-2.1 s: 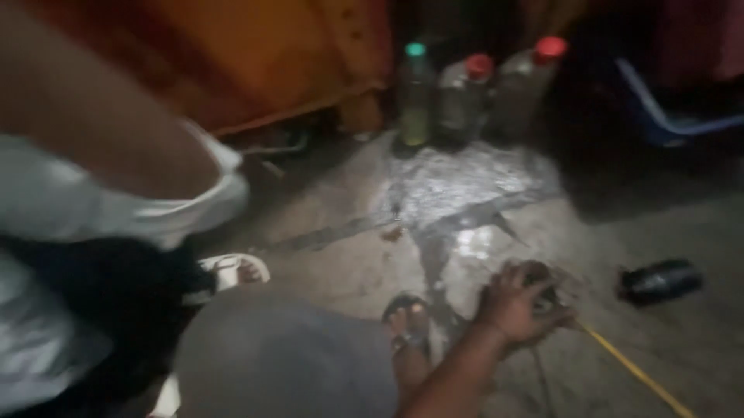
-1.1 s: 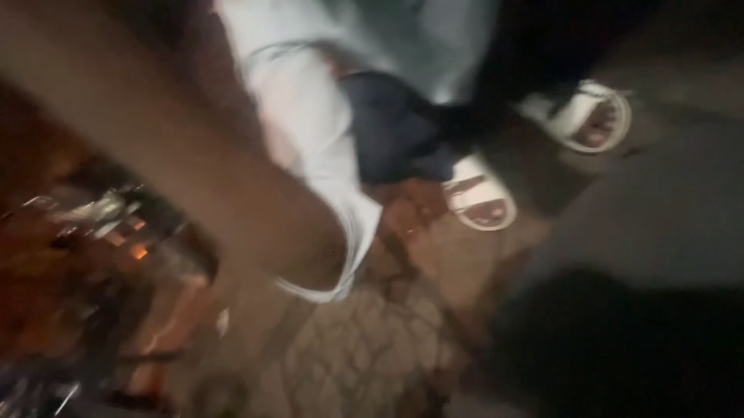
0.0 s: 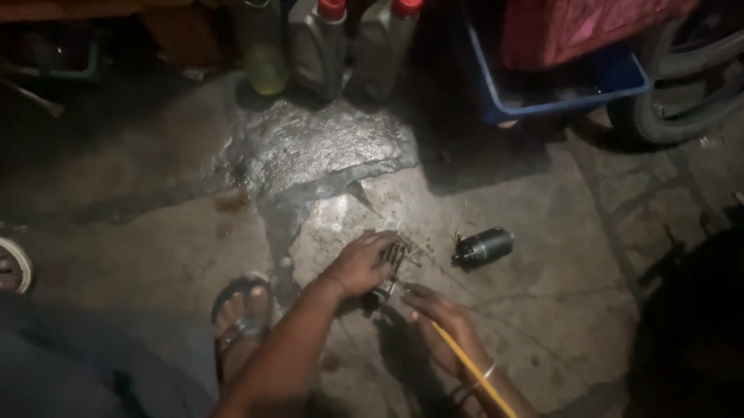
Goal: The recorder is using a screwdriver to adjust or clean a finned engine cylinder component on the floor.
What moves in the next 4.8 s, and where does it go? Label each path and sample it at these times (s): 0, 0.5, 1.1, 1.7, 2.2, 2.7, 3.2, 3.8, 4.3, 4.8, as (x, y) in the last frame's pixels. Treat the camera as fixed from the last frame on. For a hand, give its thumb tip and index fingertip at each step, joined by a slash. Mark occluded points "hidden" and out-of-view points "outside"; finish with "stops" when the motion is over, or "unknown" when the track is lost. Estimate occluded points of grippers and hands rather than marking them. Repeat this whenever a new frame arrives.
screwdriver with green handle and yellow shaft: (486, 387) (538, 364) (505, 367) (550, 386) (544, 407) (511, 416) (520, 408) (513, 405) outside (521, 393)
finned metal engine cylinder: (388, 265) (399, 264) (406, 273) (411, 278) (414, 288) stops
left hand: (388, 266)/(397, 235) (420, 287)/(382, 240) (406, 302)/(410, 244) (413, 313)/(415, 250) (417, 320)/(419, 253) (417, 308)/(420, 259) (413, 307)/(414, 251) (414, 323)/(413, 254) (409, 311)/(406, 252) (417, 300)/(414, 253)
right hand: (417, 317)/(407, 300) (438, 304)/(424, 282) (428, 315)/(417, 295) (448, 327)/(436, 315) (437, 326)/(432, 317) (438, 318)/(437, 313) (459, 332)/(457, 322) (440, 321)/(438, 312) (447, 329)/(440, 319) (436, 324)/(432, 318)

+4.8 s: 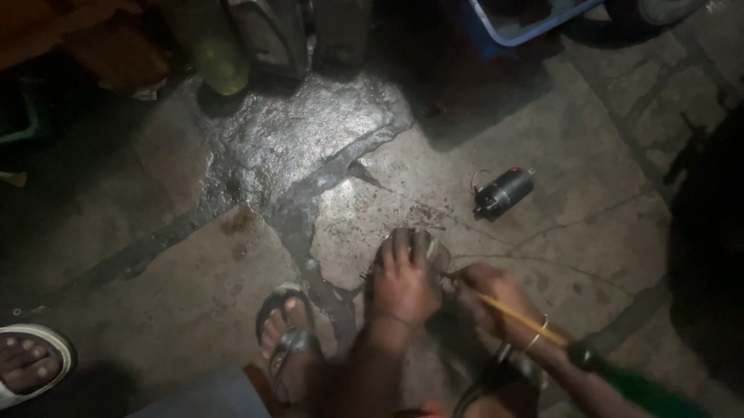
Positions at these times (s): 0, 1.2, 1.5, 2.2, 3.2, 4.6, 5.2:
screwdriver with green handle and yellow shaft: (563, 344) (631, 378) outside (588, 374) (600, 376) (606, 344) (561, 364)
finned metal engine cylinder: (422, 261) (422, 269) (424, 280) stops
left hand: (434, 274)/(418, 228) (428, 307)/(426, 247) (418, 301)/(438, 239) (407, 233)/(407, 237) (417, 228)/(410, 231) stops
right hand: (459, 295)/(454, 288) (497, 296)/(482, 281) (597, 400)/(574, 373) (457, 296)/(444, 292) (460, 294)/(451, 290) (469, 296)/(462, 297) (464, 312)/(456, 310)

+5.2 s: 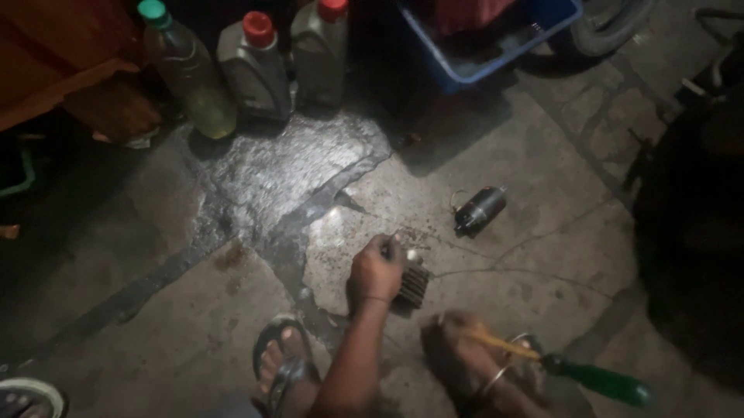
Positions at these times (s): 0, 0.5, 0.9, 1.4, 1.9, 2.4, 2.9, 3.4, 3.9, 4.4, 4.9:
screwdriver with green handle and yellow shaft: (539, 356) (553, 365) (544, 379) (531, 363) (524, 354) (531, 332) (503, 299) (488, 310) (539, 313) stops
left hand: (397, 238)/(391, 241) (397, 240)/(392, 242) (397, 239)/(394, 243) (396, 241)/(390, 242) (393, 243)/(388, 244) (391, 244)/(387, 249) (388, 244)/(374, 249) (348, 135)/(315, 94) (394, 309)/(392, 254) (394, 308)/(386, 256) (392, 307)/(383, 251)
right hand: (447, 317)/(441, 317) (447, 294)/(442, 291) (451, 306)/(445, 304) (431, 291)/(423, 292) (423, 291)/(422, 292) (430, 287)/(426, 288) (425, 280)/(425, 280) (425, 293)/(431, 292) (433, 287)/(427, 283) (437, 290)/(429, 284) (420, 287)/(418, 287)

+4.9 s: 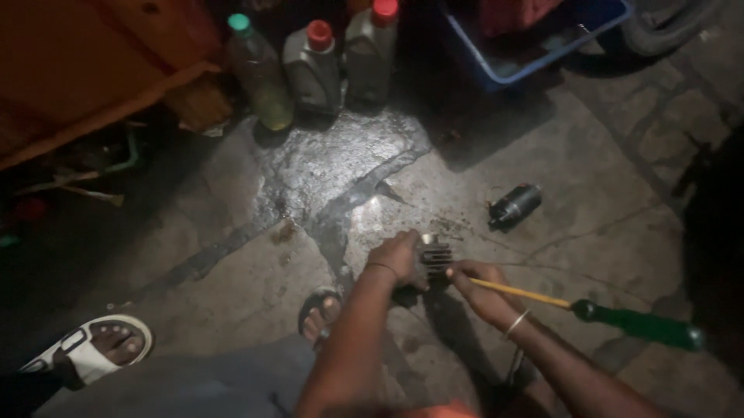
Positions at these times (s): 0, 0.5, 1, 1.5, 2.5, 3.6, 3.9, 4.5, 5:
screwdriver with green handle and yellow shaft: (566, 304) (544, 278) (556, 243) (552, 263) (541, 318) (517, 328) (500, 323) (491, 336) (500, 349)
left hand: (423, 290)/(418, 239) (422, 290)/(417, 242) (424, 271)/(424, 249) (413, 272)/(413, 246) (422, 275)/(417, 252) (401, 244)/(408, 231) (413, 243)/(411, 236) (432, 249)/(419, 238) (435, 264)/(423, 251)
right hand: (450, 272)/(448, 273) (471, 259)/(458, 265) (490, 243)/(483, 251) unknown

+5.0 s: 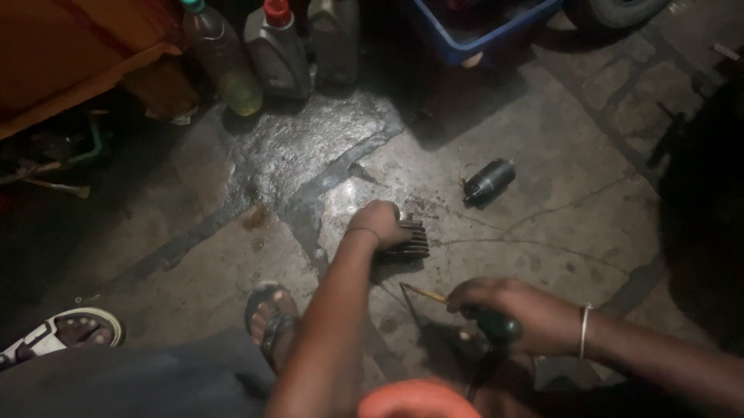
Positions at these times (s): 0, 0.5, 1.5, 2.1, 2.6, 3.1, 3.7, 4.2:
screwdriver with green handle and yellow shaft: (463, 308) (536, 256) (492, 238) (497, 245) (506, 245) (499, 251) (493, 226) (489, 242)
left hand: (407, 235)/(396, 224) (393, 207)/(381, 200) (382, 225)/(378, 214) (385, 219)/(373, 219) (383, 221)/(369, 222) (383, 222)/(369, 226) (382, 220)/(371, 221) (375, 217)/(367, 219)
right hand: (469, 343)/(445, 306) (532, 275)/(529, 258) (473, 228)/(469, 232) (481, 235)/(474, 239) (478, 235)/(480, 244) (478, 238)/(470, 242) (470, 220)/(470, 232) (466, 232)/(461, 236)

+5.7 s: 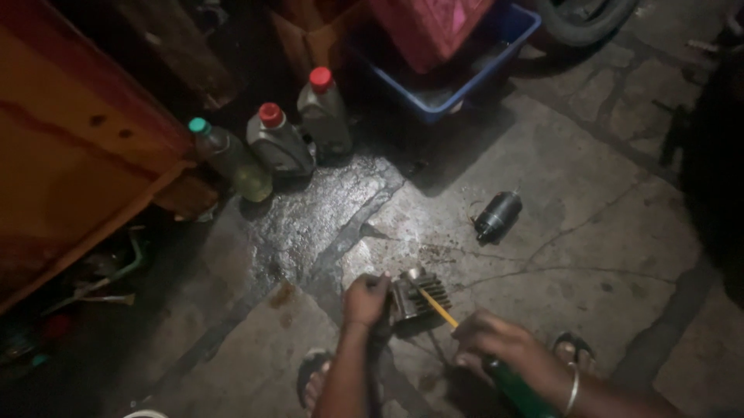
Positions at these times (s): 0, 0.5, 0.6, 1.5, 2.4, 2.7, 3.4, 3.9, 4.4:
screwdriver with green handle and yellow shaft: (479, 351) (521, 293) (521, 297) (529, 252) (508, 234) (510, 234) (521, 309) (571, 273) (606, 353)
finned metal engine cylinder: (417, 298) (417, 304) (418, 304) (419, 301) (415, 304) (417, 300) (415, 290) (417, 288) (430, 289)
left hand: (388, 278)/(379, 281) (393, 279)/(391, 278) (395, 278)/(393, 280) (391, 278)/(387, 281) (381, 283)/(379, 284) (384, 278)/(382, 279) (390, 276)/(383, 269) (432, 291)/(402, 265) (442, 284)/(427, 251)
right hand: (473, 349)/(459, 349) (500, 289)/(488, 297) (497, 297)/(487, 304) (513, 243)/(507, 256) (503, 225)/(500, 233) (494, 231)/(490, 239) (508, 305)/(491, 298) (536, 306)/(564, 302) (663, 368)/(610, 348)

